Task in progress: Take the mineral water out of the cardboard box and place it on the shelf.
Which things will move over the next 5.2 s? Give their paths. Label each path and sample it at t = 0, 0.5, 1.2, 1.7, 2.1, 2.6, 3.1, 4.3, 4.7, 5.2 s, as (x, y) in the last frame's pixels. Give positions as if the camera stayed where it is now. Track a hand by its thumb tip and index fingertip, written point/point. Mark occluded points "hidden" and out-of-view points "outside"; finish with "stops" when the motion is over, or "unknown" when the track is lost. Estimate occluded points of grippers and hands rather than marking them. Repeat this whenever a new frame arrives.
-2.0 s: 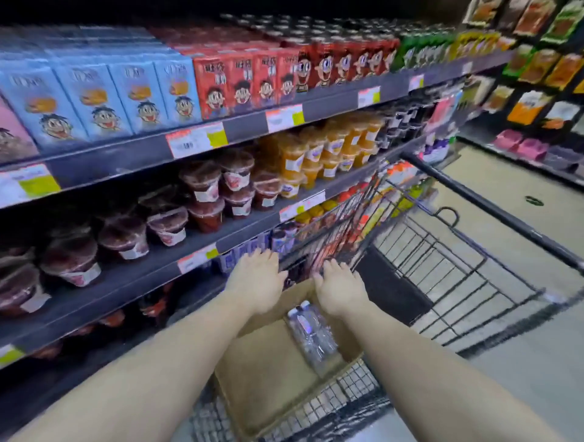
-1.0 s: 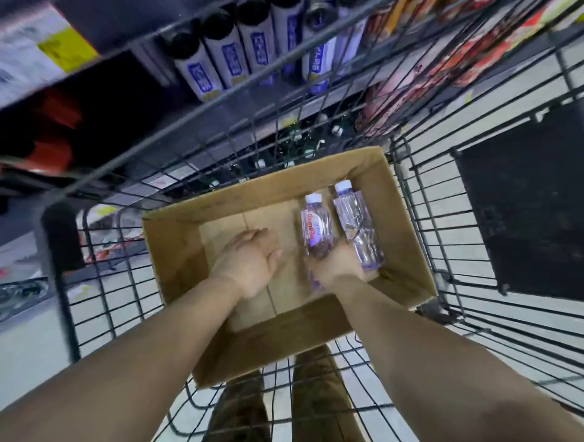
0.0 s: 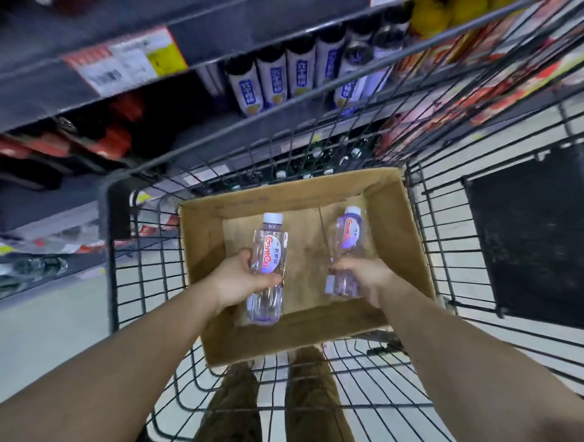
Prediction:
small clear Ganten water bottle: (267, 269) outside hidden hidden hidden hidden hidden hidden hidden hidden
small clear Ganten water bottle: (346, 252) (151, 267) hidden hidden hidden hidden hidden hidden hidden hidden
left hand: (285, 283)/(271, 265) (7, 334)/(36, 259) unknown
right hand: (331, 268)/(332, 259) (77, 387)/(81, 284) unknown

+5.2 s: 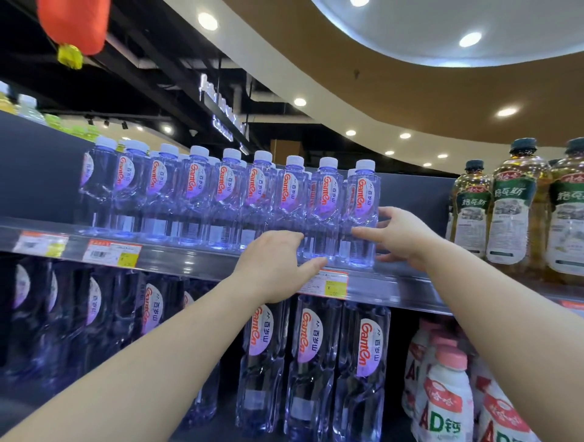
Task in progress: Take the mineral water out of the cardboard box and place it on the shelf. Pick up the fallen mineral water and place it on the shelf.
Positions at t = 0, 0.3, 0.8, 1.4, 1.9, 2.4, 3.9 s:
left hand: (325, 256)/(301, 229) (339, 257)/(321, 234) (276, 242)/(249, 235) (249, 244)/(221, 231) (194, 246)/(182, 227) (123, 259)/(128, 232) outside
right hand: (350, 228)/(361, 217) (347, 227)/(356, 214) (340, 234)/(358, 212) (270, 230)/(272, 210) (203, 239)/(211, 228) (151, 252)/(169, 245) outside

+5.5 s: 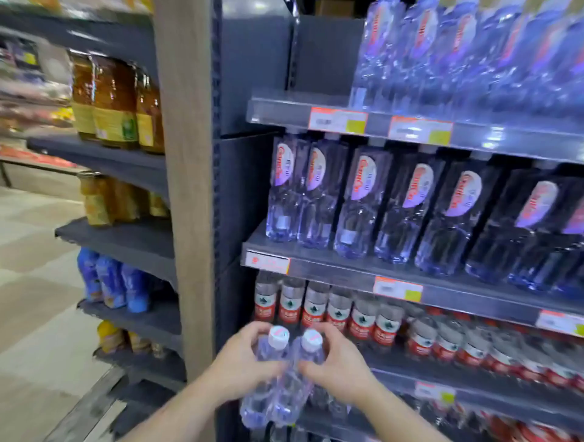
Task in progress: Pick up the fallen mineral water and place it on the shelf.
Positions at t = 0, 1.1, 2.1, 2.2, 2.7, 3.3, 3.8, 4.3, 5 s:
small clear Ganten water bottle: (297, 378) outside outside outside outside hidden hidden hidden hidden
small clear Ganten water bottle: (265, 378) outside outside outside outside outside outside outside outside
left hand: (293, 375)/(281, 337) outside outside outside outside outside outside outside outside
right hand: (295, 368)/(300, 339) outside outside outside outside outside outside outside outside

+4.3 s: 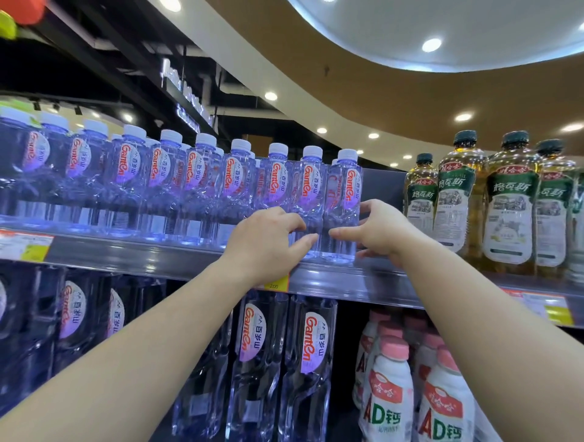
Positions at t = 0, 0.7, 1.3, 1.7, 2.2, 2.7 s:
small clear Ganten water bottle: (342, 207) (344, 209) (327, 205) hidden hidden hidden
left hand: (315, 232)/(303, 229) (317, 239)/(303, 234) (157, 222)/(161, 218) outside (0, 201)/outside (5, 200)/outside
right hand: (327, 231)/(344, 213) (324, 231)/(354, 213) (191, 229)/(197, 220) outside/(21, 200) outside/(27, 199) outside/(23, 197)

